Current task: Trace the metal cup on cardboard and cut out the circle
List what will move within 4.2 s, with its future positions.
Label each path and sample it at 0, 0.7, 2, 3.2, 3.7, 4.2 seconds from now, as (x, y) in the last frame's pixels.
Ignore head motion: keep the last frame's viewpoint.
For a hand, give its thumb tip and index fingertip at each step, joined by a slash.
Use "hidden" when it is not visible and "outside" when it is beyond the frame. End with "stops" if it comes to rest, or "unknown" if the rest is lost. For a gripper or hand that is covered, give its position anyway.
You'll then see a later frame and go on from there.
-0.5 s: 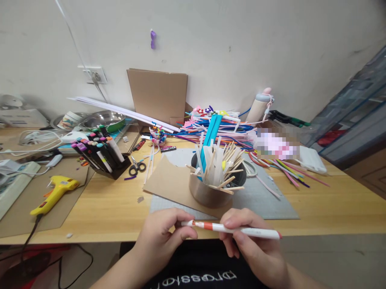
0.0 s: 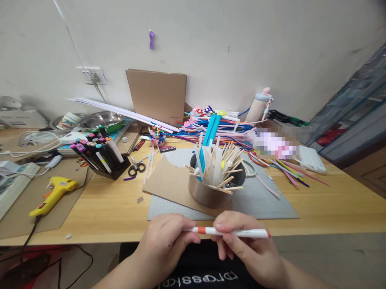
white marker with orange band: (229, 232) (138, 185) stops
white marker cap: (189, 230) (129, 202) (131, 197) stops
metal cup of craft sticks: (213, 185) (213, 185) (181, 146) stops
cardboard piece with round cutout: (177, 187) (177, 187) (196, 185) (214, 185) (252, 184) (312, 89)
left hand: (197, 236)/(195, 233) (135, 196)/(132, 205) (184, 211)/(183, 176) (187, 218)/(199, 212) (193, 227)/(204, 224) (175, 217)/(188, 214)
right hand: (225, 237)/(219, 230) (234, 194)/(240, 177) (187, 147)/(195, 142) (250, 193)/(244, 173) (313, 205)/(305, 182) (256, 129)/(263, 121)

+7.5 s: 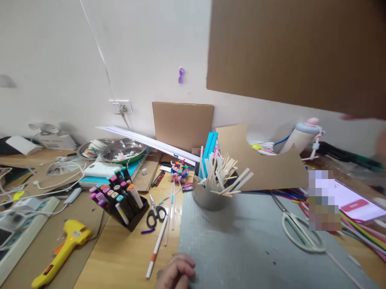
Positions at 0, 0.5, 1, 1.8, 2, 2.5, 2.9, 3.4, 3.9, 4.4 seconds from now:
metal cup of craft sticks: (213, 191) (213, 191) (220, 190) (213, 179) (215, 185) (255, 239) (262, 253) (261, 258) (265, 260) (266, 261)
uncut rectangular cardboard sheet: hidden hidden outside outside outside (251, 287) outside stops

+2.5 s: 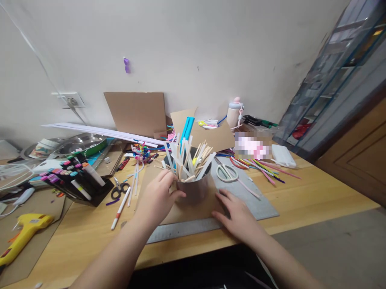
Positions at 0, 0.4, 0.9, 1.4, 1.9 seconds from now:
metal cup of craft sticks: (191, 183) (197, 192) stops
uncut rectangular cardboard sheet: (175, 202) (183, 203) stops
left hand: (180, 190)/(173, 189) (187, 198)/(184, 196) (187, 200)/(185, 193) (180, 192)/(179, 189) (183, 192)/(178, 193)
right hand: (216, 211)/(215, 193) (219, 215)/(216, 197) (221, 215)/(217, 200) (221, 215)/(216, 204) (220, 216)/(216, 204)

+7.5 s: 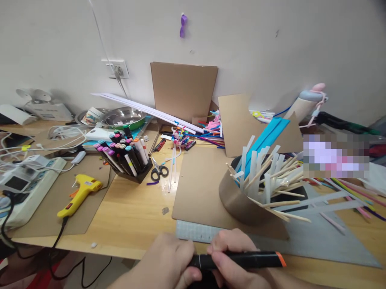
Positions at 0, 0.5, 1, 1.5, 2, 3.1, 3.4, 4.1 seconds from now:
black marker with orange ends: (238, 260) (248, 228) (207, 208) (204, 218) (229, 236) (258, 250) (278, 261) outside
black marker cap with orange tip: (194, 262) (150, 240) (174, 238) (172, 238) (169, 236) (139, 198) (144, 197) (161, 192)
left hand: (202, 279)/(191, 270) (155, 247)/(156, 243) (179, 244)/(178, 235) (178, 244)/(177, 234) (172, 237)/(174, 231) (142, 200)/(138, 196) (147, 188)/(148, 181) (253, 210)/(234, 183)
right hand: (210, 251)/(220, 273) (223, 210)/(229, 233) (184, 205)/(185, 207) (185, 214)/(186, 218) (201, 226)/(199, 226) (231, 240)/(223, 233) (250, 248)/(240, 239) (364, 244)/(359, 238)

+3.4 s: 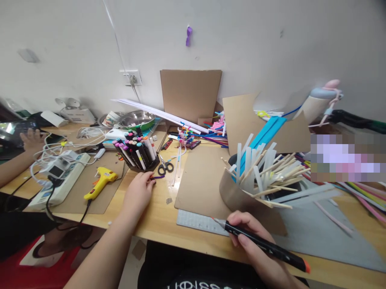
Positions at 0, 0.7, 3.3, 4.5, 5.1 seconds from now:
metal cup of craft sticks: (251, 189) (251, 189) (257, 196) (254, 193) (254, 193)
black marker with orange ends: (264, 245) outside (319, 201) (268, 246) (245, 239)
black marker cap with orange tip: (151, 186) (164, 181) (164, 181) (229, 235) (222, 241)
left hand: (154, 179)/(155, 174) (244, 200)/(225, 174) (262, 198)/(225, 161) (221, 235)/(223, 227) (211, 245)/(219, 235)
right hand: (240, 233)/(232, 226) (356, 238)/(354, 233) (299, 194)/(309, 207) (271, 251)/(268, 238) (257, 240)/(244, 231)

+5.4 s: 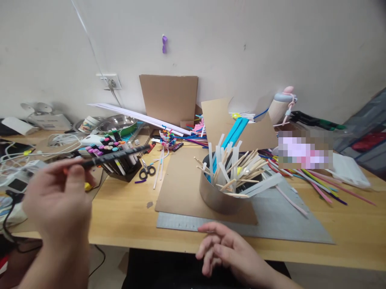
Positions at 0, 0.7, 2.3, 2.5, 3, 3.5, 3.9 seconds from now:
black marker with orange ends: (164, 192) (86, 126) hidden hidden hidden hidden hidden
black marker with green ends: hidden hidden hidden hidden (93, 141) (134, 171) (182, 205)
right hand: (212, 250)/(199, 232) (216, 241)/(210, 243) (217, 243)/(211, 248) (217, 243)/(211, 249) (216, 244)/(210, 250) (201, 240)/(195, 238) (162, 205)/(163, 208)

